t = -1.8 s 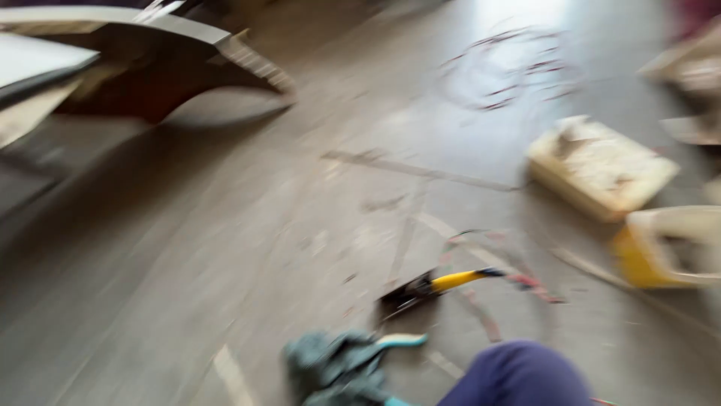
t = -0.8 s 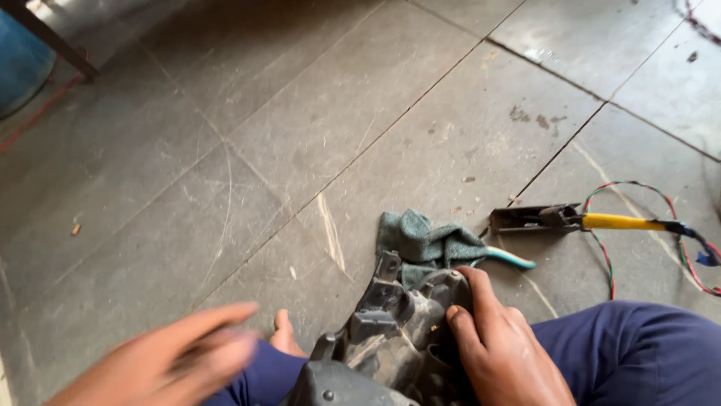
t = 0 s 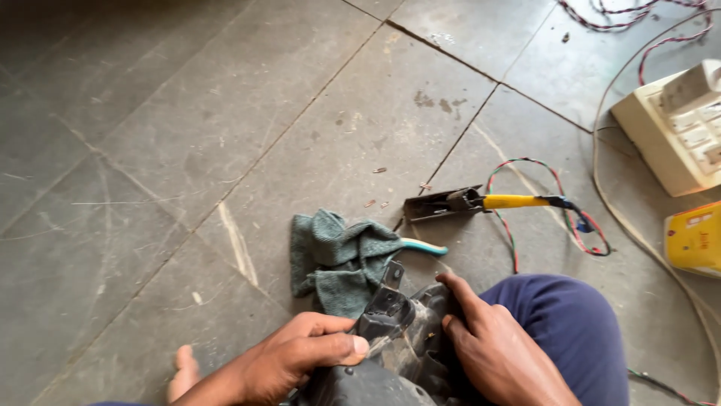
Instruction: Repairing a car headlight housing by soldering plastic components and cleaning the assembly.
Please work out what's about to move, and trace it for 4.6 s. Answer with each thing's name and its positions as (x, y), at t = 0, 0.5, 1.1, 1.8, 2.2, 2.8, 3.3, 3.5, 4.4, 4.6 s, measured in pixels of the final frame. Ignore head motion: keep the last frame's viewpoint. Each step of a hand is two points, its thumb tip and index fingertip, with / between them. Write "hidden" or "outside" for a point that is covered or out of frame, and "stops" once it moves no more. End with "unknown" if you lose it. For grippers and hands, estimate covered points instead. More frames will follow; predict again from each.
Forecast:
black plastic headlight housing: (389, 361) (404, 364) (423, 347) (418, 349) (417, 347) (415, 343) (416, 332) (414, 326) (414, 306) (417, 305)
yellow soldering iron: (507, 202) (507, 202) (507, 202) (636, 197) (574, 235) (610, 217) (556, 185) (515, 205) stops
left hand: (355, 343)/(380, 357) (376, 320)/(372, 348) (378, 314)/(403, 322) (378, 309)/(371, 333) (367, 303)/(362, 333) (357, 299)/(371, 311) (359, 298)/(373, 313) (364, 300)/(373, 312) (362, 294)/(368, 304) (365, 294)/(370, 299)
right hand: (445, 315)/(444, 269) (473, 314)/(471, 275) (542, 221)/(545, 204) (643, 183)/(640, 188) (569, 226)/(548, 228) (610, 199)/(596, 205) (553, 174)/(548, 182) (494, 218)/(513, 240) (378, 183)/(374, 179) (375, 188)/(371, 184)

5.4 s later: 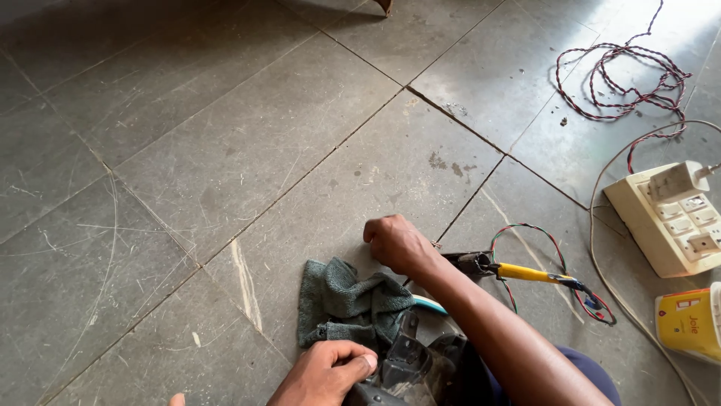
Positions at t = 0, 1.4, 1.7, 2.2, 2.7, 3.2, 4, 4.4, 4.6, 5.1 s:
black plastic headlight housing: (415, 378) (402, 374) (393, 387) (403, 404) outside (408, 375) (411, 389) (389, 377) (391, 366) (395, 370)
small wavy metal staple: (371, 253) (371, 253) (377, 258) (390, 269) (388, 322) (359, 257) hidden hidden hidden hidden
left hand: (370, 359)/(370, 365) (362, 359)/(355, 378) (363, 357)/(364, 372) (365, 345)/(372, 354) (408, 338)/(392, 324) (366, 263)/(363, 269) (378, 239)/(379, 239) (410, 219)/(412, 228) (421, 228)/(421, 234) (421, 244)/(419, 239)
right hand: (377, 242)/(369, 239) (381, 251)/(372, 251) (366, 260)/(362, 252) (405, 286)/(395, 278) (408, 327)/(405, 326) (441, 303)/(438, 296) (454, 346)/(466, 368) (432, 327)/(445, 347) (432, 319)/(441, 336) (435, 319)/(438, 327)

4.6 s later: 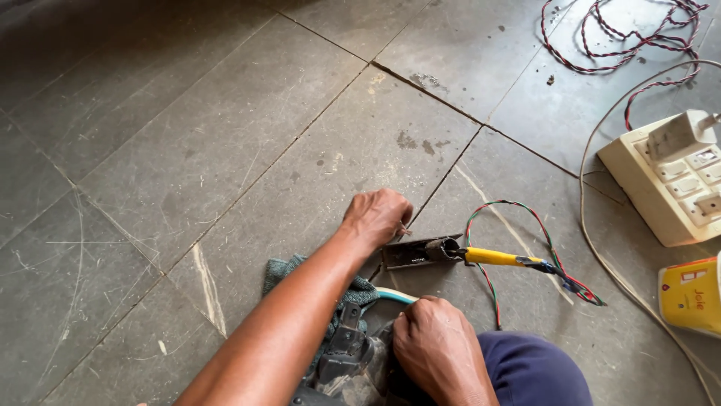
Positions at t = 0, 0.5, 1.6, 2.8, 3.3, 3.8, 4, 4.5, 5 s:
black plastic headlight housing: (355, 372) (356, 382) outside outside stops
small wavy metal staple: (404, 230) hidden hidden outside outside outside outside outside outside
left hand: (396, 214)/(398, 220) (383, 237)/(382, 231) unknown
right hand: (403, 315)/(416, 331) (404, 315)/(411, 322) outside outside outside outside outside outside outside

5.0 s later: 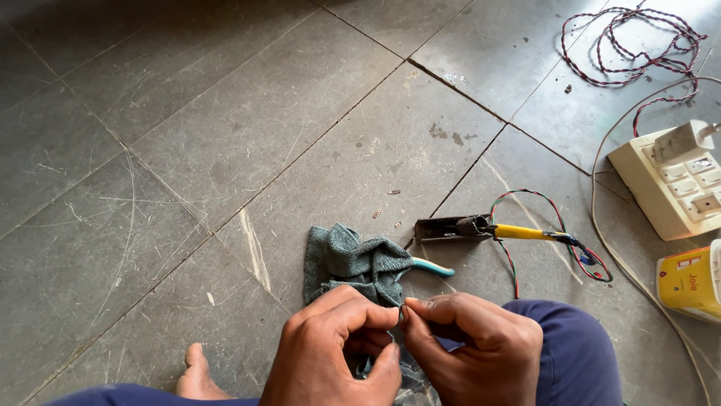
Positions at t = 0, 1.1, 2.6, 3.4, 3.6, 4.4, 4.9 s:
black plastic headlight housing: (415, 389) (415, 389) outside outside outside outside outside
small wavy metal staple: (402, 310) (403, 328) (408, 372) (414, 346) (415, 339) (407, 345) (411, 374)
left hand: (391, 345)/(389, 329) (399, 345)/(389, 336) (377, 379)/(399, 369) (367, 368)/(403, 362) (407, 363)/(406, 335) (403, 358)/(405, 348) (389, 381)/(405, 367)
right hand: (406, 311)/(415, 310) (422, 322)/(416, 318) (422, 375)/(415, 351) (419, 372)/(419, 361) (421, 349)/(428, 343) (418, 350)/(419, 339) (426, 375)/(413, 362)

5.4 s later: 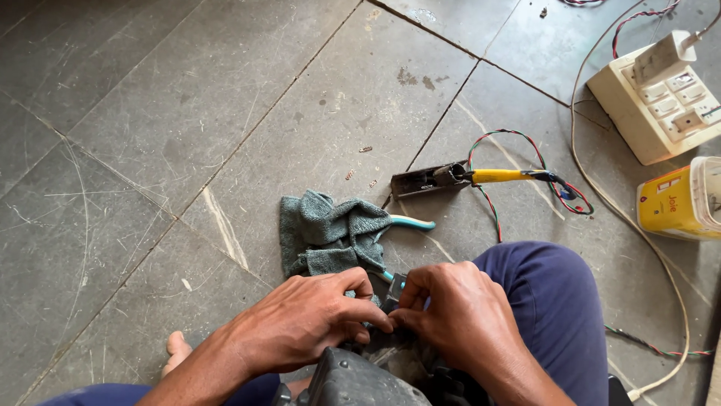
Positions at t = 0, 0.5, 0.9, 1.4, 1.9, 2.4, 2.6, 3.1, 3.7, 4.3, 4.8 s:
black plastic headlight housing: (377, 372) (380, 371) (380, 368) (407, 348) (406, 347) (407, 352) (409, 350) (410, 351) (413, 354) (406, 353) (406, 353)
yellow soldering iron: (493, 176) (493, 176) (493, 176) (493, 176) (543, 166) (558, 241) (518, 257) (510, 267) (504, 266) (498, 261) (500, 259)
grey-green cloth: (331, 233) (331, 233) (331, 233) (331, 233) (331, 233) (331, 233) (331, 233) (331, 233) (331, 233) (341, 247) (348, 251)
left hand: (366, 344)/(385, 333) (352, 333)/(385, 327) (341, 327)/(387, 325) (325, 324)/(387, 325) (328, 317)/(391, 322) (335, 321)/(394, 325) (331, 322)/(391, 324) (340, 332)/(397, 325) (348, 341)/(401, 327) (330, 266)/(306, 253) (330, 255)/(308, 258)
right hand: (392, 319)/(406, 307) (395, 321)/(396, 306) (400, 314)/(412, 302) (517, 187)/(520, 192) (549, 161)/(540, 165) (550, 237)/(539, 240) (494, 255)/(493, 260) (478, 272)/(491, 268) (470, 276)/(481, 265) (474, 281)/(469, 269) (469, 279)/(466, 270)

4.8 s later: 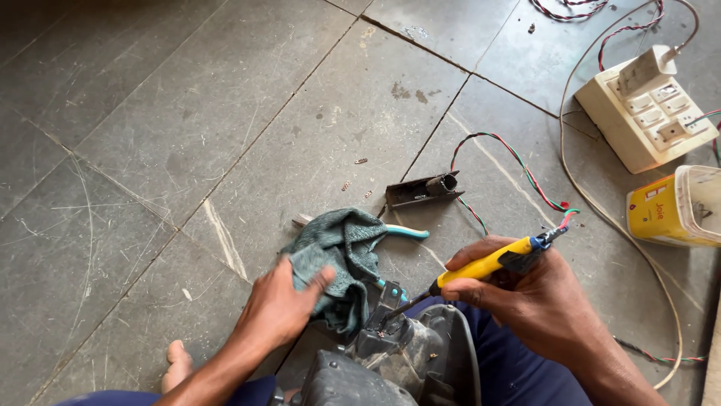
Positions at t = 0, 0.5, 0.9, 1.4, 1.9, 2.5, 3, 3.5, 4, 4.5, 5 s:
black plastic headlight housing: (392, 363) (386, 364) (370, 396) (367, 399) (368, 395) (371, 391) stops
yellow soldering iron: (479, 267) (479, 268) (469, 270) (462, 269) (462, 267) (459, 268) (459, 267) (457, 268) (454, 268) (450, 265) (448, 265)
grey-green cloth: (336, 262) (333, 259) (327, 262) (324, 264) stops
left hand: (320, 266)/(298, 269) (354, 306)/(342, 318) (360, 317)/(365, 328) (356, 319)/(367, 320) (353, 346)/(370, 316) (352, 349)/(369, 319) (350, 350)/(368, 320) (343, 342)/(362, 325) (341, 342)/(362, 328) (343, 340)/(357, 332) (343, 339)/(355, 332)
right hand: (452, 288)/(449, 279) (448, 293)/(447, 280) (444, 289)/(445, 275) (437, 286)/(440, 274) (438, 285)/(440, 272) (434, 284)/(436, 273) (434, 285)/(437, 275) (432, 286)/(436, 277) (427, 288)/(431, 280) (425, 286)/(428, 277) (420, 286)/(425, 277)

